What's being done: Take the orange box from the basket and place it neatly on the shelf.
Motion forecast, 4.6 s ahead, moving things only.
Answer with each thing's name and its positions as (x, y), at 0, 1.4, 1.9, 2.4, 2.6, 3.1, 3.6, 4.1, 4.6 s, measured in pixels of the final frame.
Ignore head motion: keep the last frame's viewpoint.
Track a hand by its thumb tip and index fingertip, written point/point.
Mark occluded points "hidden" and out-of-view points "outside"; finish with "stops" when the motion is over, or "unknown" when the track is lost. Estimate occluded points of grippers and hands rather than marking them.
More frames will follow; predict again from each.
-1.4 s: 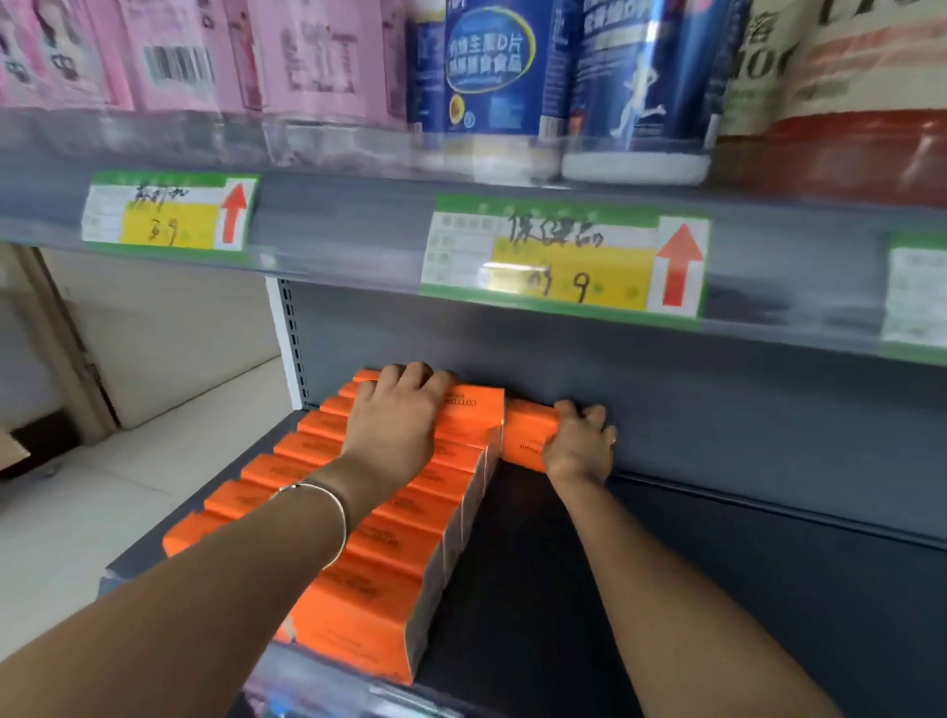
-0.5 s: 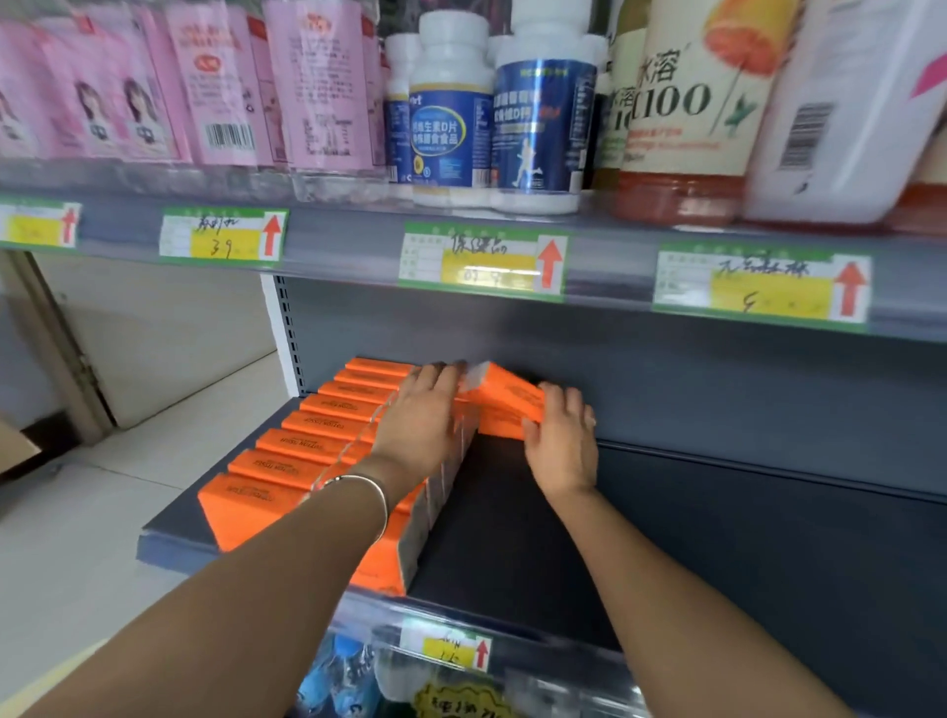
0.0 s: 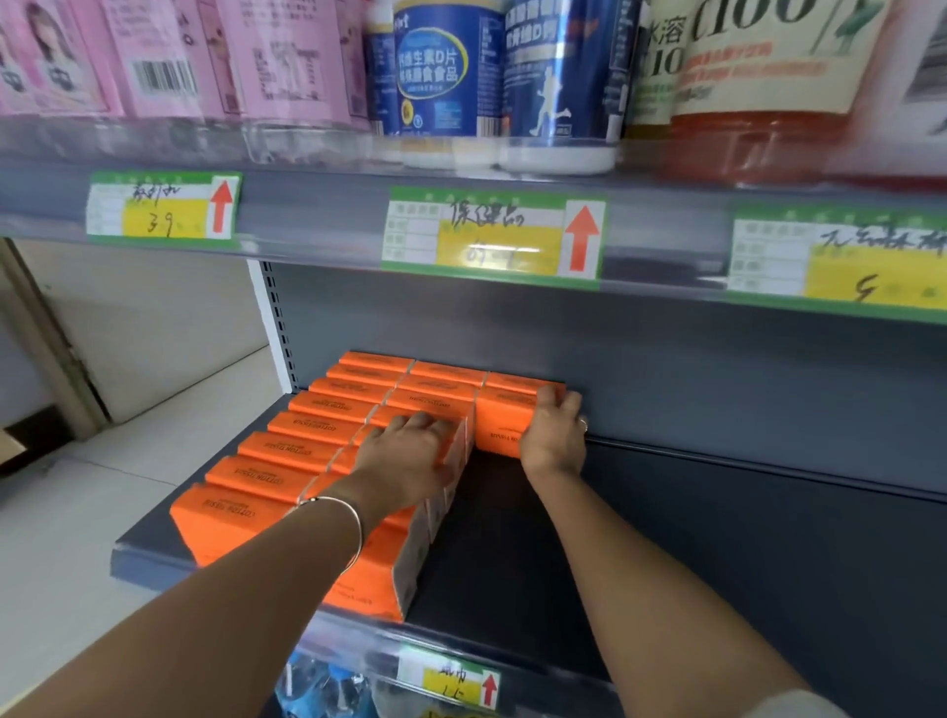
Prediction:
orange tissue box: (512, 420) (525, 404) stops
orange tissue box: hidden outside outside outside outside outside (73, 674) (468, 451) (519, 442)
orange tissue box: hidden outside outside outside outside outside outside (282, 463) (417, 413)
left hand: (455, 463)/(453, 411) outside outside outside outside outside outside (250, 500)/(261, 426) (384, 429)/(397, 372)
right hand: (542, 430)/(546, 392) outside outside outside outside outside (98, 672)/(101, 601) (483, 486)/(500, 435) (547, 470)/(558, 435)

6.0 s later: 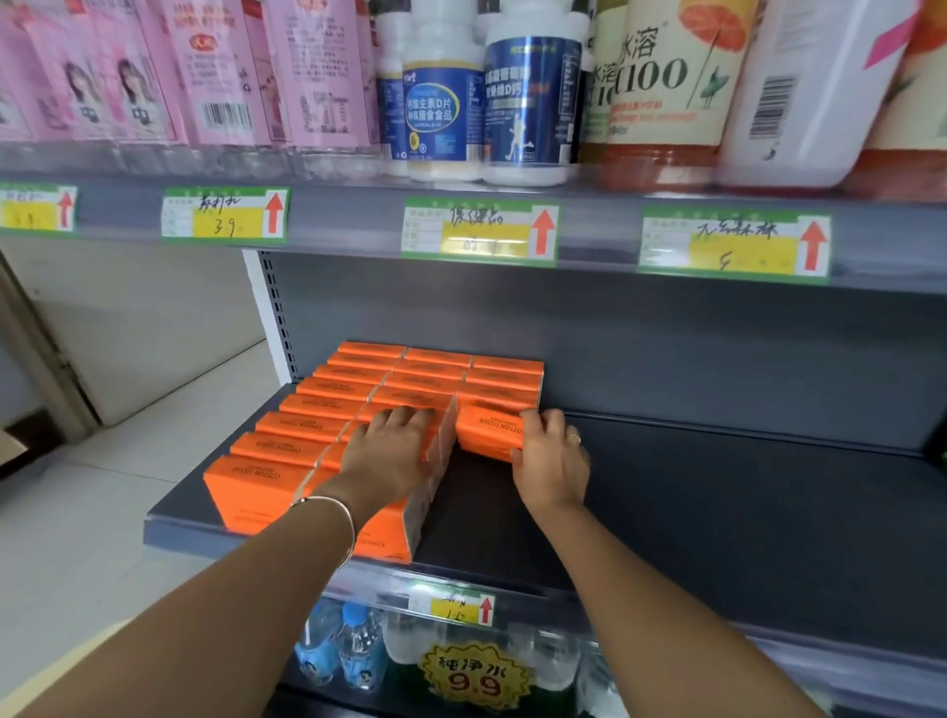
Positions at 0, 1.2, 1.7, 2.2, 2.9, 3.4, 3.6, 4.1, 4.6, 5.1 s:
orange tissue box: outside outside outside outside outside outside outside (125, 584) (447, 451) (476, 448)
orange tissue box: outside outside outside outside outside outside outside outside (253, 490) (369, 431)
left hand: (430, 454)/(431, 401) (138, 565)/(157, 534) outside outside outside outside outside outside (191, 516)/(225, 439) (337, 437)/(351, 383)
right hand: (516, 447)/(527, 410) (285, 506)/(277, 475) outside outside outside outside outside (125, 605)/(136, 546) (463, 476)/(475, 416) (501, 461)/(485, 413)

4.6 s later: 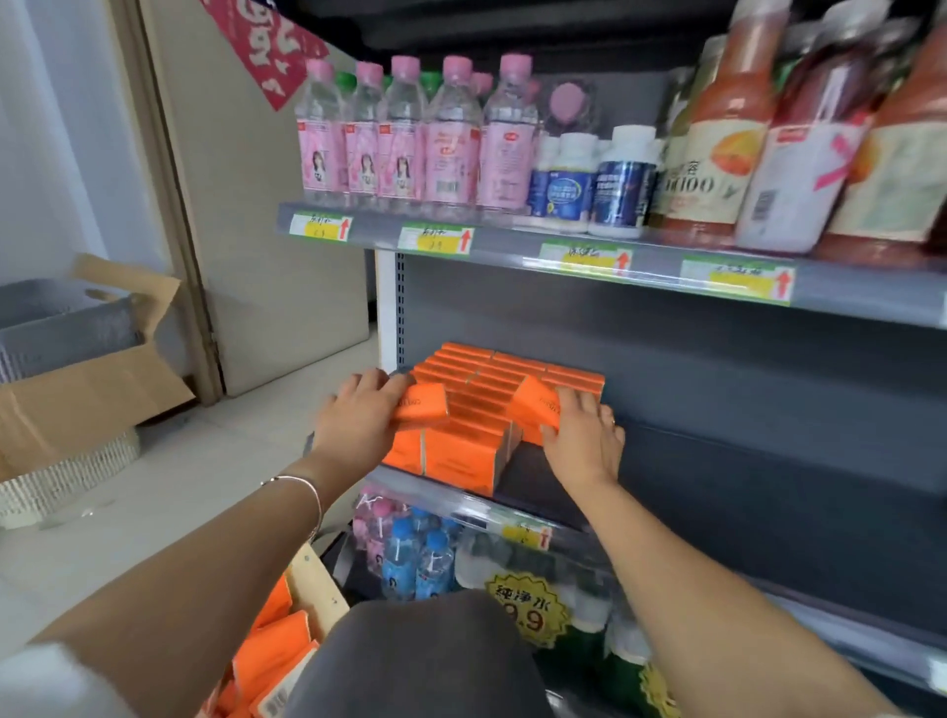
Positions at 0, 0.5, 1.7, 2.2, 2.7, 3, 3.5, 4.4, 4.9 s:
orange tissue box: (536, 407) (548, 424) hidden (559, 417) stops
orange tissue box: (419, 404) (483, 387) (529, 390) (543, 436) (542, 438) (553, 439) stops
orange tissue box: (273, 645) (273, 645) (273, 645) (273, 645) (273, 645) (273, 645) (273, 645) (260, 666) (253, 638)
left hand: (385, 411)/(406, 371) (461, 390)/(473, 356) (488, 397)/(508, 364) (499, 449)/(505, 414) (505, 448)/(510, 416) (428, 455)/(439, 429) (166, 556)/(168, 541) outside/(177, 681) outside
right hand: (547, 422)/(559, 385) (567, 434)/(559, 399) (532, 404)/(544, 373) (550, 442)/(557, 415) (558, 443)/(555, 414) (489, 439)/(485, 413) (289, 521)/(292, 503) (276, 660)/(257, 634) (268, 643)/(268, 622)

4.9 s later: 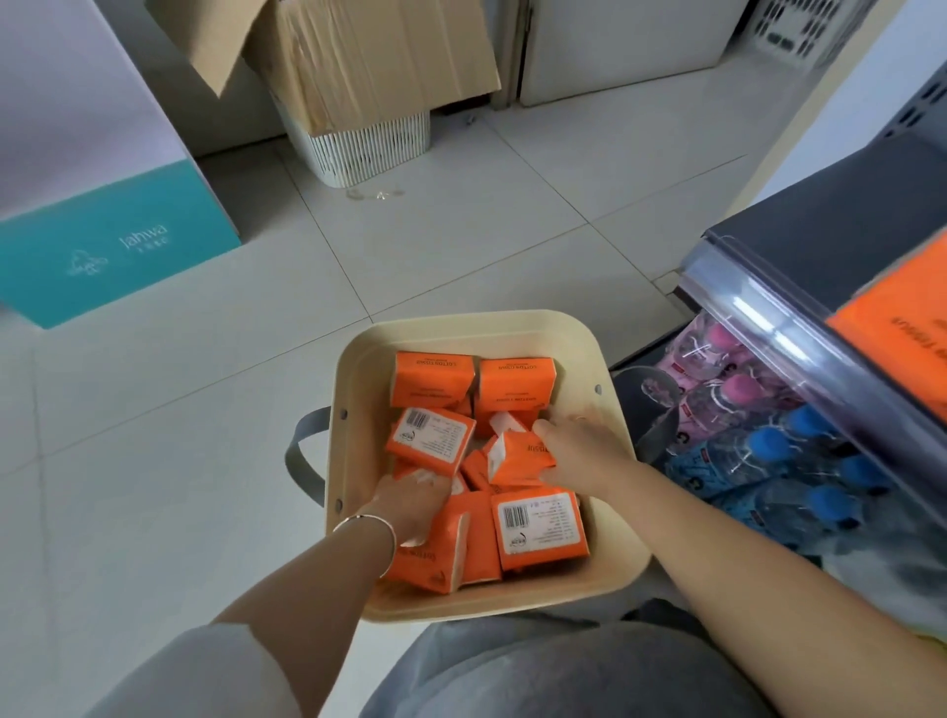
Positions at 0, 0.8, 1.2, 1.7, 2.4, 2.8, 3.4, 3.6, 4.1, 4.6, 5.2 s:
orange tissue box: (521, 457) (767, 379) hidden outside outside outside outside outside outside outside hidden
orange tissue box: (431, 545) (607, 429) outside outside outside hidden outside outside outside outside outside
left hand: (418, 517)/(447, 483) (593, 438)/(587, 358) outside outside outside unknown
right hand: (533, 467)/(538, 445) (757, 393)/(792, 315) unknown

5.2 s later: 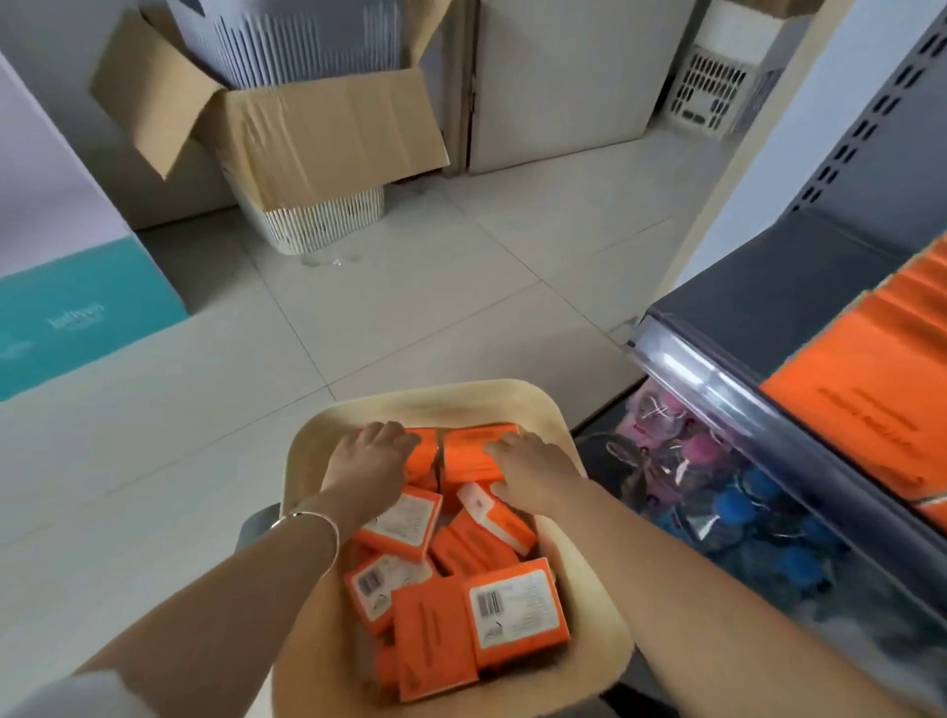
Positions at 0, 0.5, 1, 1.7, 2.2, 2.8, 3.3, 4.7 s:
orange tissue box: (476, 452) (468, 471) (520, 466) hidden hidden outside hidden hidden
orange tissue box: (410, 453) (413, 470) (440, 457) hidden hidden outside outside outside
left hand: (402, 459)/(419, 425) (399, 466)/(410, 441) (427, 440)/(433, 416) outside outside outside outside outside
right hand: (494, 481)/(489, 450) (493, 478)/(485, 457) (528, 454)/(534, 408) outside outside outside outside outside

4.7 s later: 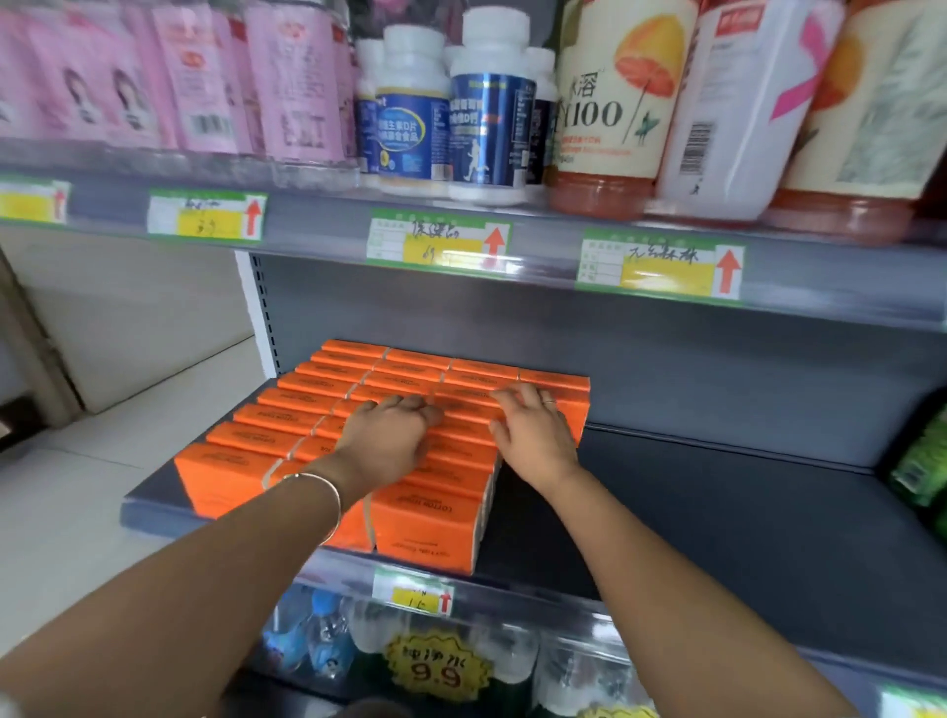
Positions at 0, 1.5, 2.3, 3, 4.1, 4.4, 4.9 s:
orange tissue box: outside outside outside outside outside outside (31, 669)
left hand: (427, 434)/(447, 405) outside outside outside outside outside outside
right hand: (492, 417)/(493, 386) outside outside outside outside outside (77, 654)/(90, 626)

